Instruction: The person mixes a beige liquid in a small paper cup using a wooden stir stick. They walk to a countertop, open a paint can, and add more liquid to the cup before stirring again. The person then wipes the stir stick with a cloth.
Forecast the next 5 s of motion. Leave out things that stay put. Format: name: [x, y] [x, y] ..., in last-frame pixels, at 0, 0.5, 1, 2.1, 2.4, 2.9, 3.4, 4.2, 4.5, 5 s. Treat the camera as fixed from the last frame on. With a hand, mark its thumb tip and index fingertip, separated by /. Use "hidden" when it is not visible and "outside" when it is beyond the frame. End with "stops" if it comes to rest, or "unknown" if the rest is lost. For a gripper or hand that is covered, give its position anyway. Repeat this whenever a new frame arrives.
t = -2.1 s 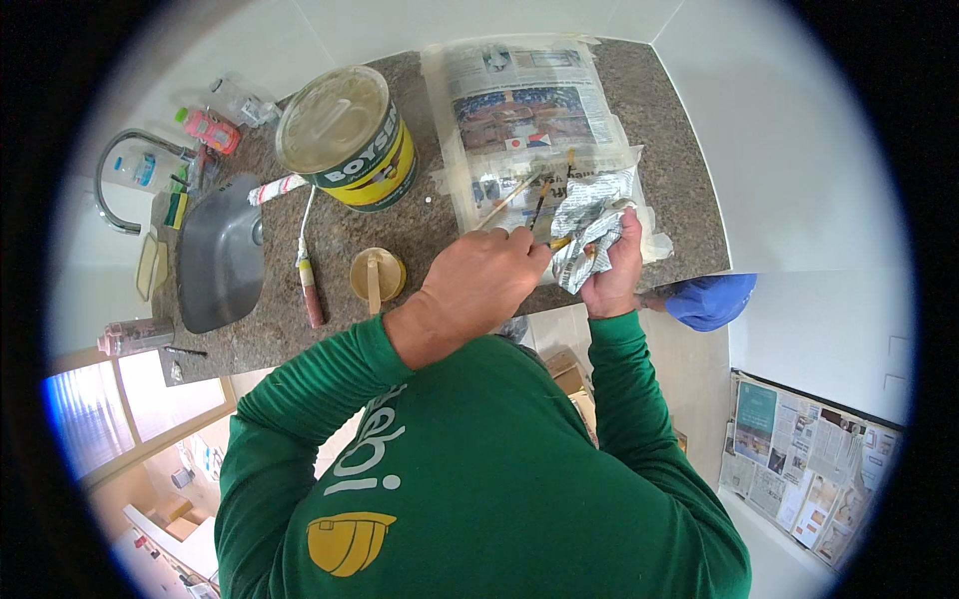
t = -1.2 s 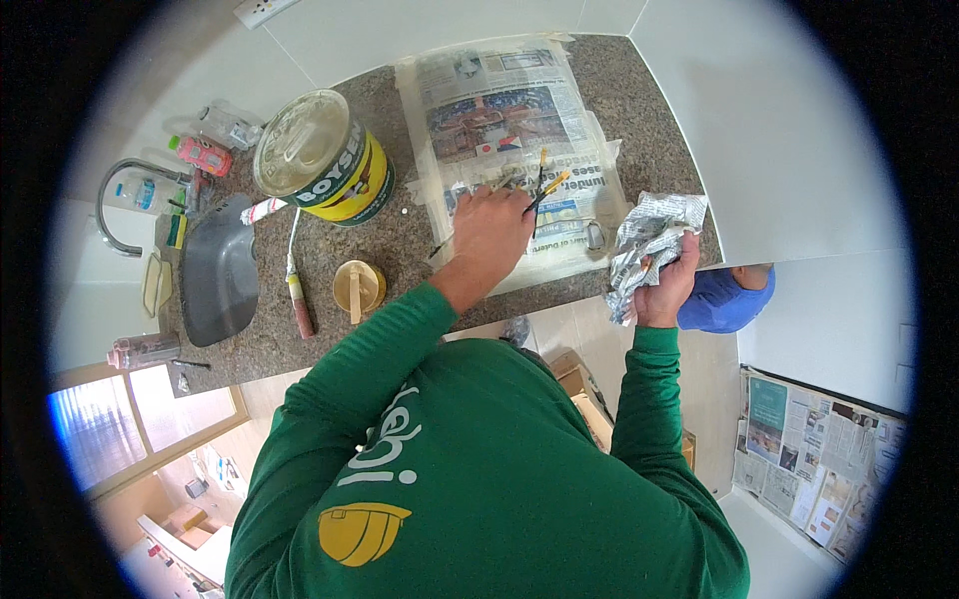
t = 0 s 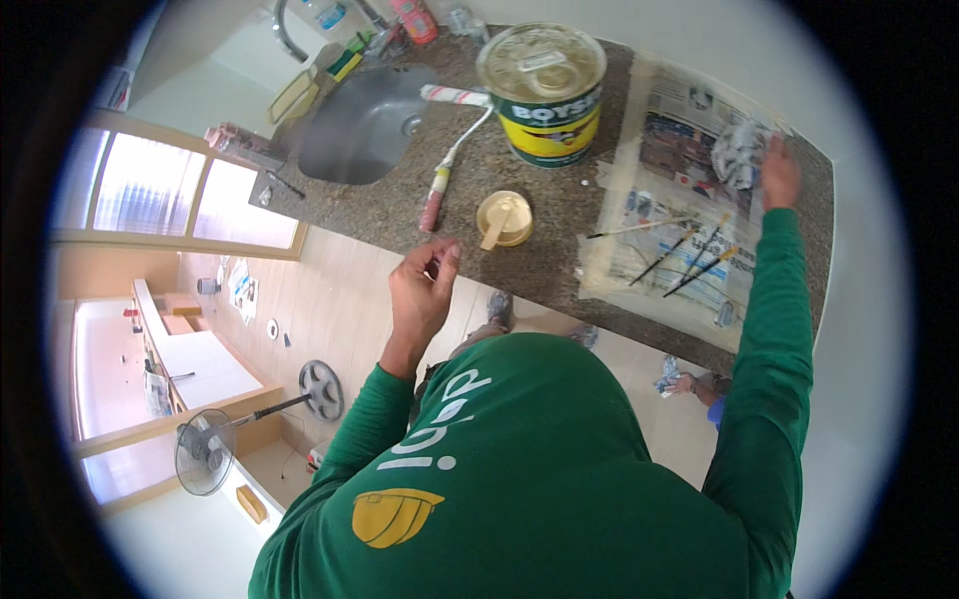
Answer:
wooden stir stick: [496, 226] [496, 226] [514, 206] [529, 218] [537, 225] stops
green and yellow Boysen paint can: [542, 94] [542, 94] [542, 94] [542, 94] [542, 94] [542, 94] [538, 95] [511, 137] stops
left hand: [455, 254]/[450, 246] [494, 253]/[482, 204] [523, 248]/[505, 196] [519, 255]/[498, 200] [489, 186]/[471, 144] [529, 42]/[525, 31] [491, 86]/[500, 69] [462, 190]/[469, 132] stops
right hand: [767, 133]/[778, 140] [498, 268]/[499, 235] [522, 208]/[528, 197] [532, 226]/[540, 220] [543, 222]/[555, 220] [552, 218]/[577, 203] [577, 71]/[600, 73] [555, 198]/[593, 149] stops

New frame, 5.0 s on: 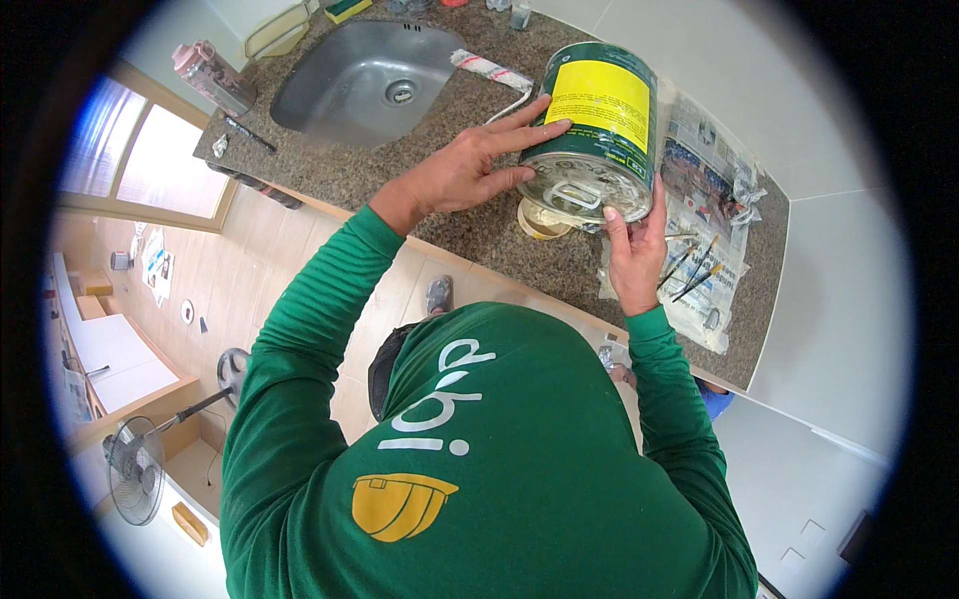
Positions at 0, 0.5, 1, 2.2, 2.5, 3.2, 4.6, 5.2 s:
wooden stir stick: [563, 222] [563, 222] [563, 222] [563, 222] [565, 219] [544, 219] [561, 221] [545, 207]
green and yellow Boysen paint can: [592, 132] [595, 130] [590, 130] [619, 112] stops
left hand: [529, 178]/[568, 124] [527, 176]/[568, 127] [528, 167]/[566, 115] [559, 115]/[552, 71] [539, 249]/[523, 174] [539, 240]/[533, 187] stops
right hand: [610, 210]/[652, 173] [610, 211]/[650, 177] [612, 206]/[652, 171] [671, 167]/[661, 173] [573, 225]/[580, 227] [553, 229]/[551, 224] [571, 226]/[574, 230] [553, 210]/[559, 221]

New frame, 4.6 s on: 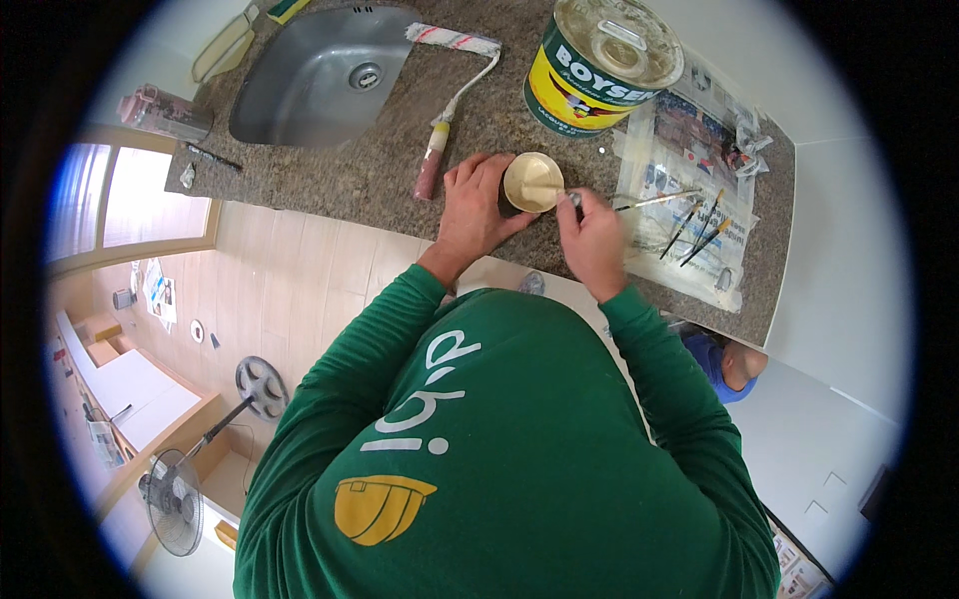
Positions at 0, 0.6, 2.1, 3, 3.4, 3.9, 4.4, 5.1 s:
wooden stir stick: [550, 192] [531, 178] [551, 186] [539, 185] [548, 181] [540, 188] [536, 180] [536, 174]
right hand: [560, 197]/[565, 200] [538, 181]/[548, 191] [564, 186]/[572, 202] [555, 183]/[567, 196] [569, 179]/[578, 195] [559, 184]/[568, 199] [550, 177]/[560, 192] [553, 161]/[563, 174]

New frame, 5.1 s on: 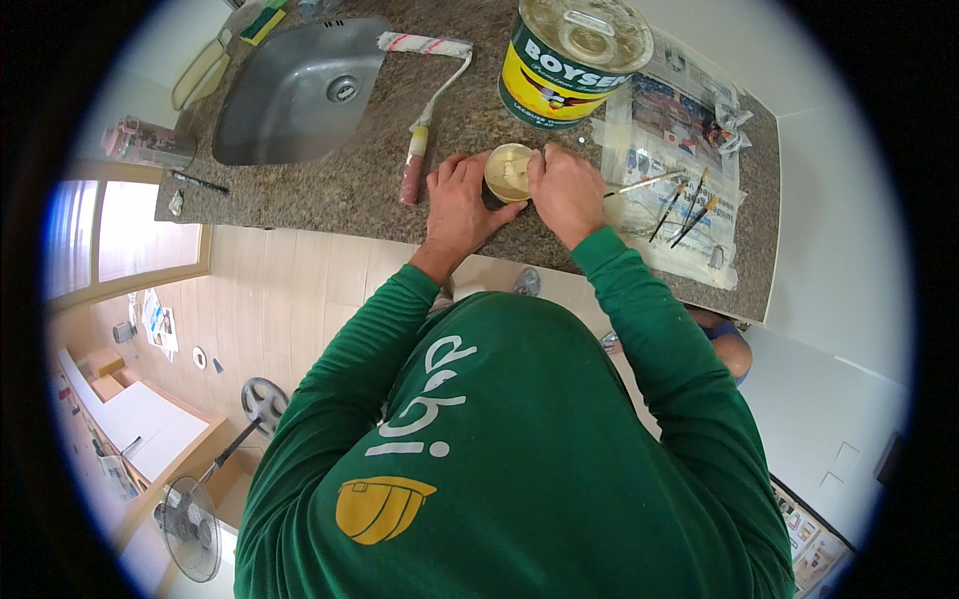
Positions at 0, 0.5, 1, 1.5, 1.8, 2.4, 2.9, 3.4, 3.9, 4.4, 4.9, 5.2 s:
wooden stir stick: [520, 169] [522, 166] [537, 163] [526, 165] [520, 182] [527, 179] [532, 203] [539, 209] [549, 182] [551, 205] [560, 209] [566, 202]
right hand: [536, 155]/[547, 167] [543, 173]/[550, 176] [547, 161]/[555, 168] [536, 179]/[542, 177] [541, 199]/[536, 191] [537, 176]/[545, 182] [562, 228]/[545, 208] [580, 236]/[557, 217] [568, 195]/[565, 187] [574, 219]/[560, 229] [586, 222]/[572, 233] [590, 211]/[576, 226]

